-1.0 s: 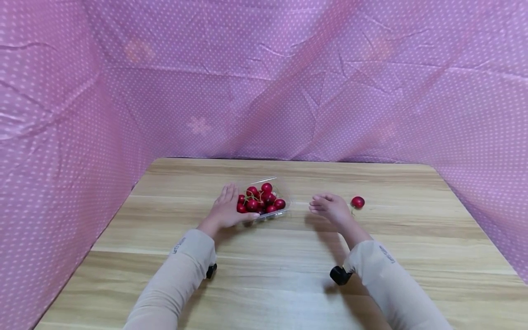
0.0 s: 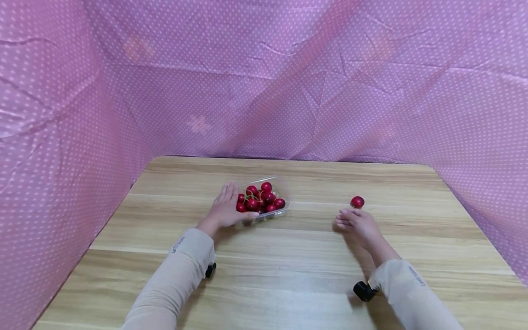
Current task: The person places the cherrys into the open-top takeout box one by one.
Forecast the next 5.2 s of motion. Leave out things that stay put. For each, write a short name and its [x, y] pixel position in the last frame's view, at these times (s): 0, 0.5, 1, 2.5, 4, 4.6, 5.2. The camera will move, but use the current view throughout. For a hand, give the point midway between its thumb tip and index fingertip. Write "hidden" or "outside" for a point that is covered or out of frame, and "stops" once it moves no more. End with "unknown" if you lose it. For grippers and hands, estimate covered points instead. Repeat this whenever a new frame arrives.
red cherry with stem: [357, 203] [357, 203] [357, 203] [359, 203] [358, 202] [344, 197] [320, 192]
right hand: [336, 211] [350, 215] [355, 216] [343, 213] [345, 208] [335, 204] [314, 201]

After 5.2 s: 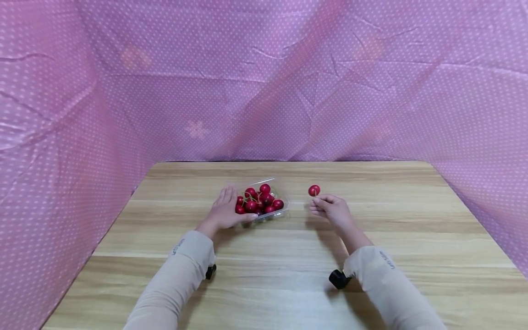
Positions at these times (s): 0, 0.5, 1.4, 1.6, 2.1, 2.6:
red cherry with stem: [314, 191] [297, 186] [276, 186] [275, 187] stops
right hand: [310, 199] [292, 196] [272, 194] stops

